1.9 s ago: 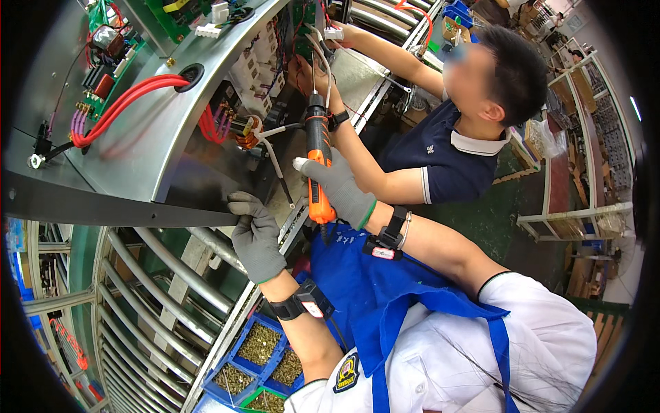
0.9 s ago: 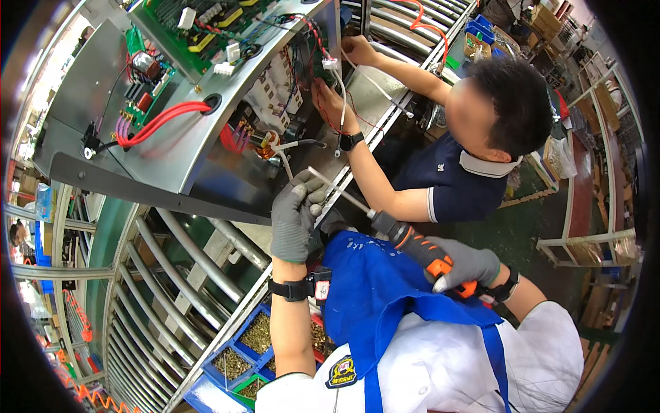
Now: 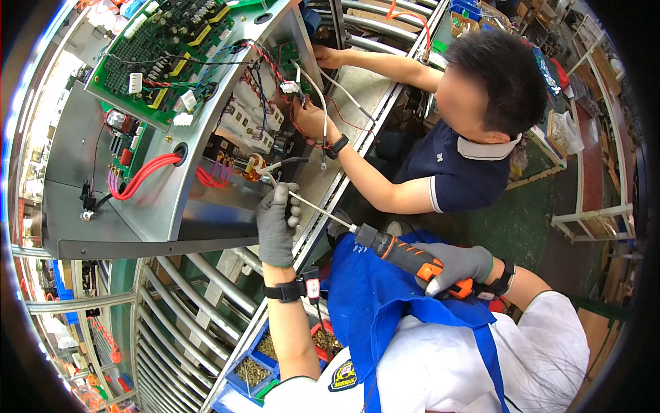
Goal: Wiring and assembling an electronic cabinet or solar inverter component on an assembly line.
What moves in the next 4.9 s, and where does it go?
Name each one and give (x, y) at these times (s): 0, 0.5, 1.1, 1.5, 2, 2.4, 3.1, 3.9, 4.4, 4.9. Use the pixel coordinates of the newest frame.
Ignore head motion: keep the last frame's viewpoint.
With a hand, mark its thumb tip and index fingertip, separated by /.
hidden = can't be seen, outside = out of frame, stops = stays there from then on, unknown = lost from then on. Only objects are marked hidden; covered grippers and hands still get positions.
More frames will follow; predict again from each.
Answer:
orange and black electric screwdriver: (406, 258) (392, 223) (342, 183) (341, 179) (324, 186) (324, 182) (394, 233) (388, 281) (387, 274) (424, 263)
left hand: (281, 185)/(294, 188) (283, 157)/(311, 159) (248, 232)/(260, 230) (250, 236)/(259, 241) (242, 231)/(213, 234) (242, 230)/(215, 231) (240, 226)/(204, 231) (309, 250)/(293, 240) (292, 250)/(303, 237) (312, 254)/(326, 254)
right hand: (432, 296)/(410, 270) (398, 266)/(394, 240) (322, 189)/(334, 194) (320, 184)/(334, 189) (303, 191)/(322, 191) (302, 187)/(321, 188) (391, 280)/(389, 240) (417, 308)/(388, 271) (417, 304)/(390, 268) (440, 287)/(427, 267)

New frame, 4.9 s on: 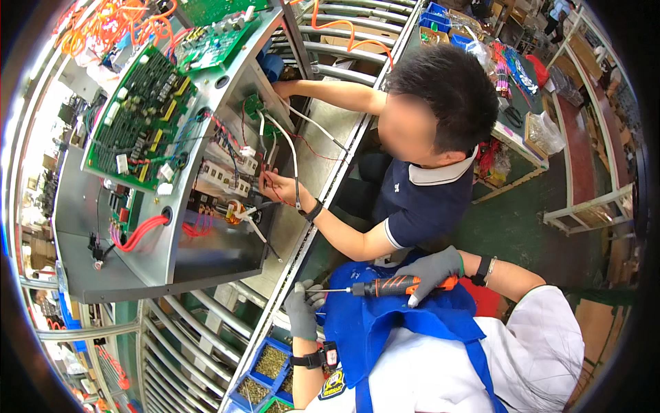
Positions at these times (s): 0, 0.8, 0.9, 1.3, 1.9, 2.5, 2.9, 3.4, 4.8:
orange and black electric screwdriver: (397, 286) (359, 301) (360, 305) (397, 304) (451, 282) (499, 267) (476, 274) (368, 327) (306, 370)
left hand: (295, 284)/(309, 282) (275, 296)/(292, 286) (278, 298)/(295, 286) (312, 306)/(323, 295) (352, 309)/(364, 306) (385, 278)/(389, 287) (393, 285)/(396, 295) (353, 326)/(349, 320) (284, 360)/(267, 374)
right hand: (411, 308)/(402, 289) (387, 322)/(370, 296) (388, 323)/(369, 296) (414, 315)/(390, 299) (468, 301)/(443, 292) (497, 291)/(495, 272) (487, 290)/(479, 278) (398, 331)/(368, 314) (433, 298)/(418, 283)

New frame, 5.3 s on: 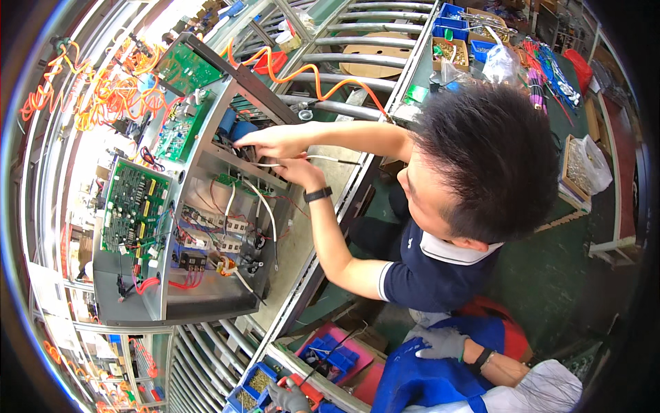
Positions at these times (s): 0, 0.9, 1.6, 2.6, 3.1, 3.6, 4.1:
short white cable with black tip: (230, 201) (230, 201) (238, 195) (237, 192) (244, 197) (235, 193) hidden
left hand: (289, 378)/(270, 379) (303, 376)/(276, 375) (254, 218)/(238, 204) (241, 203)/(239, 204) (255, 201)/(260, 205) (236, 200)/(233, 200) (200, 145)/(208, 148)
right hand: (418, 356)/(416, 340) (451, 345)/(452, 324) (460, 339)/(462, 317) (449, 348)/(453, 330) (453, 349)/(457, 330) (451, 343)/(455, 324) (459, 338)/(460, 320)

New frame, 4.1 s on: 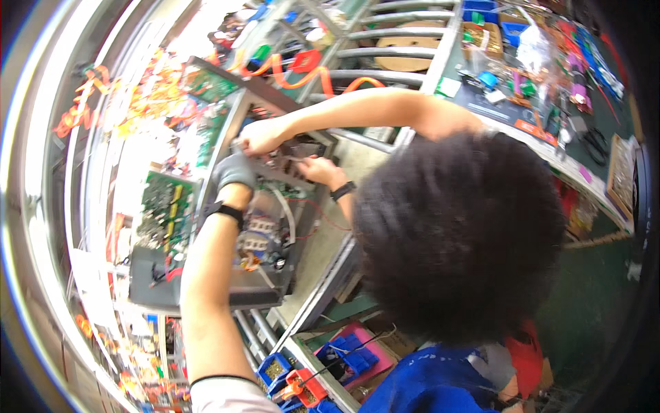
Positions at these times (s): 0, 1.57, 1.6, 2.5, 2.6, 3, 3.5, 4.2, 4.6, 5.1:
short white cable with black tip: hidden (274, 193) (274, 191) (261, 181) (267, 176) (262, 179) (263, 180) (248, 191) stops
long white cable with black tip: (288, 212) (288, 212) (288, 212) (264, 189) (269, 184) (265, 185) (268, 183) (284, 205) stops
left hand: (240, 143)/(250, 145) (278, 221)/(282, 218) (280, 222)/(284, 220) (250, 187)/(248, 184) (251, 181)/(252, 180) (250, 184)/(251, 181) (252, 183)/(252, 179) (326, 306)/(317, 285) (349, 370)/(332, 355) (435, 397)/(424, 393)
right hand: (471, 364)/(479, 344) (441, 380)/(454, 361) (440, 380)/(453, 361) (428, 381)/(438, 360) (423, 382)/(433, 361) (423, 384)/(433, 364) (423, 388)/(433, 368) (425, 393)/(434, 370) (451, 383)/(454, 357) (532, 339)/(529, 311)

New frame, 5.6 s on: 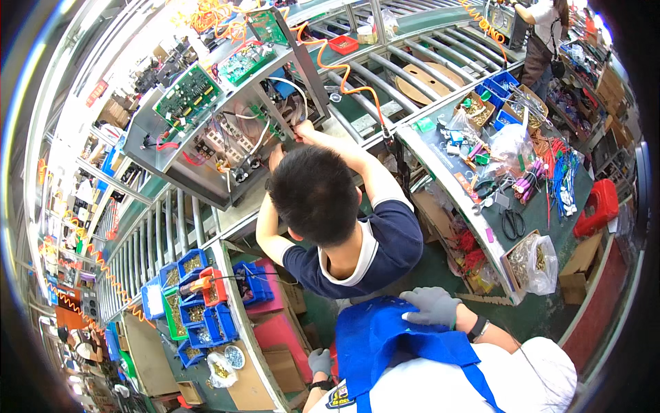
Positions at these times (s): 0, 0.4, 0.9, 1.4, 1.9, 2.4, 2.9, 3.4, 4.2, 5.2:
left hand: (326, 350)/(324, 348) (328, 364)/(329, 368) (318, 363)/(319, 366) (326, 369)/(326, 372) (302, 385)/(297, 387) (307, 368)/(304, 373) (315, 361)/(313, 365) (339, 373)/(338, 378) (345, 362)/(345, 366) (333, 361)/(332, 366)
right hand: (406, 317)/(404, 297) (406, 317)/(405, 298) (417, 312)/(416, 293) (420, 311)/(419, 292) (425, 306)/(426, 290) (429, 320)/(432, 308) (430, 313)/(433, 299) (428, 309)/(427, 292) stops

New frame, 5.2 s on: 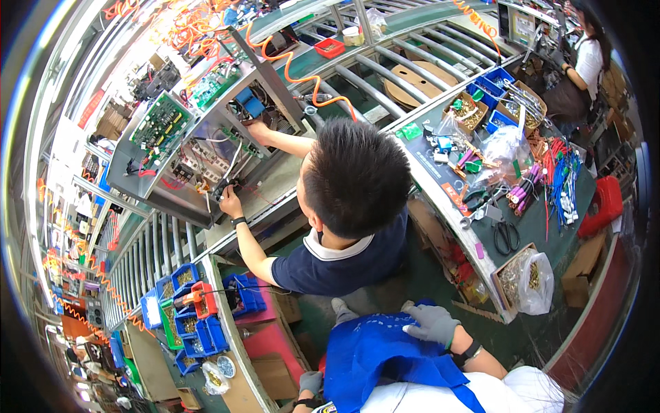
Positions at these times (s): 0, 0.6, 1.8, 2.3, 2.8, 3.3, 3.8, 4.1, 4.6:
left hand: (321, 372)/(321, 376) (315, 367)/(315, 369) (308, 374)/(312, 379) (280, 357)/(282, 359) (279, 357)/(276, 359) (207, 255)/(206, 249) (190, 183)/(188, 160) (145, 237)/(164, 230) (209, 187)/(215, 166)
right hand: (406, 329)/(408, 311) (404, 330)/(406, 311) (390, 336)/(405, 342) (401, 317)/(411, 316) (408, 336)/(410, 334) (333, 353)/(330, 344) (268, 326)/(276, 320) (273, 323)/(282, 318) (265, 318)/(274, 314)

